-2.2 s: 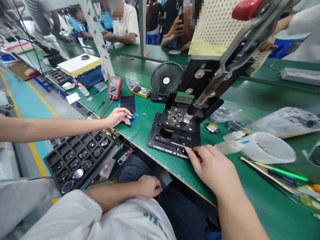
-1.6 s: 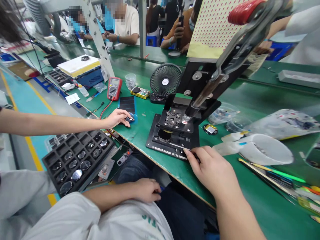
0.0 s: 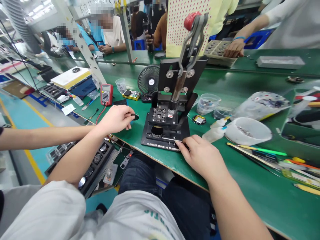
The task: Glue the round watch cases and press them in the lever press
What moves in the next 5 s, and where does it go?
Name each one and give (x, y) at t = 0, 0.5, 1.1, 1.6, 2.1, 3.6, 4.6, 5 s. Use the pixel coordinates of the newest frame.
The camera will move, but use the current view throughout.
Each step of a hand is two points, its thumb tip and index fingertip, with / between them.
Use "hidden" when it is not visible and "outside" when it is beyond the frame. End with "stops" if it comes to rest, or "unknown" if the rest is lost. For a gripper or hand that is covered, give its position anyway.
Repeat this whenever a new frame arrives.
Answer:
round black watch screen: (134, 117) (139, 136) (153, 160) (151, 160) (150, 161) (150, 164) (143, 162) (144, 166)
left hand: (134, 118)/(133, 119) (136, 134)/(134, 129) (144, 166)/(145, 154) (142, 163)/(146, 169) (141, 164)/(146, 170) (145, 164)/(145, 165) (140, 166)/(140, 162) (139, 163)/(142, 156)
right hand: (177, 140)/(185, 147) (174, 145)/(176, 141) (155, 164)/(152, 163) (161, 159)/(152, 156) (161, 159)/(152, 156) (148, 170)/(147, 170) (143, 169)/(147, 163) (144, 168)/(147, 166)

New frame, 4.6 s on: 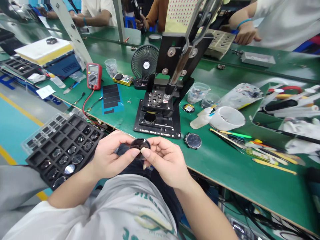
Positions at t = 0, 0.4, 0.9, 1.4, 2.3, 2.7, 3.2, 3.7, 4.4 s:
round black watch screen: (140, 145) (141, 149) (144, 152) (143, 154) (133, 159) (120, 171) (71, 213) outside (69, 156)
right hand: (140, 152)/(143, 147) (141, 151)/(142, 149) (142, 149)/(140, 141) (141, 151)/(139, 140) (129, 159)/(134, 146) (112, 174)/(125, 153) outside/(90, 178) outside/(61, 204) (71, 173)/(87, 149)

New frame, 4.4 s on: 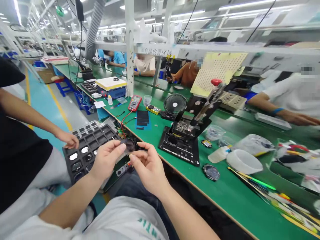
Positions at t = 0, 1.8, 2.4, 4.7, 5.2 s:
round watch case with notched bezel: (211, 172) (211, 172) (209, 175) (147, 134) (147, 134)
left hand: (126, 144)/(124, 146) (137, 195)/(141, 181) (135, 191)/(138, 180) (140, 194)/(142, 176) (140, 189)/(143, 175)
right hand: (130, 155)/(135, 146) (229, 153)/(227, 151) (201, 175)/(210, 169) unknown

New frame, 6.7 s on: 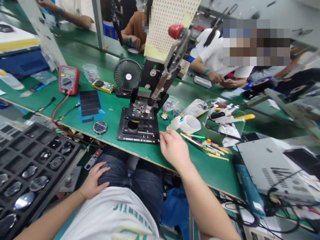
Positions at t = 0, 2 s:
left hand: (106, 180)/(109, 168) (123, 167)/(123, 160)

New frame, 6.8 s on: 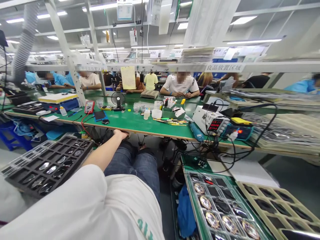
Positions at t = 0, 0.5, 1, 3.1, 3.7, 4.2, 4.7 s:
left hand: (118, 122)/(122, 123) (125, 119)/(128, 121) (121, 154)/(121, 150) unknown

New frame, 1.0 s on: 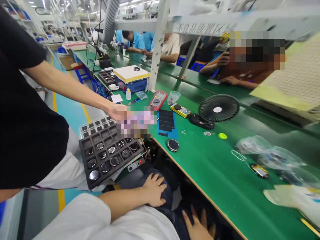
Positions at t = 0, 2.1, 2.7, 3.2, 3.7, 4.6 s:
round watch case with notched bezel: (173, 145) (173, 145) (173, 145) (173, 145) (171, 148) (219, 171)
right hand: (185, 216)/(187, 208) (148, 194)/(141, 183) outside/(124, 238) (205, 188)/(196, 191) (208, 173)/(198, 173) (216, 166)/(204, 158)

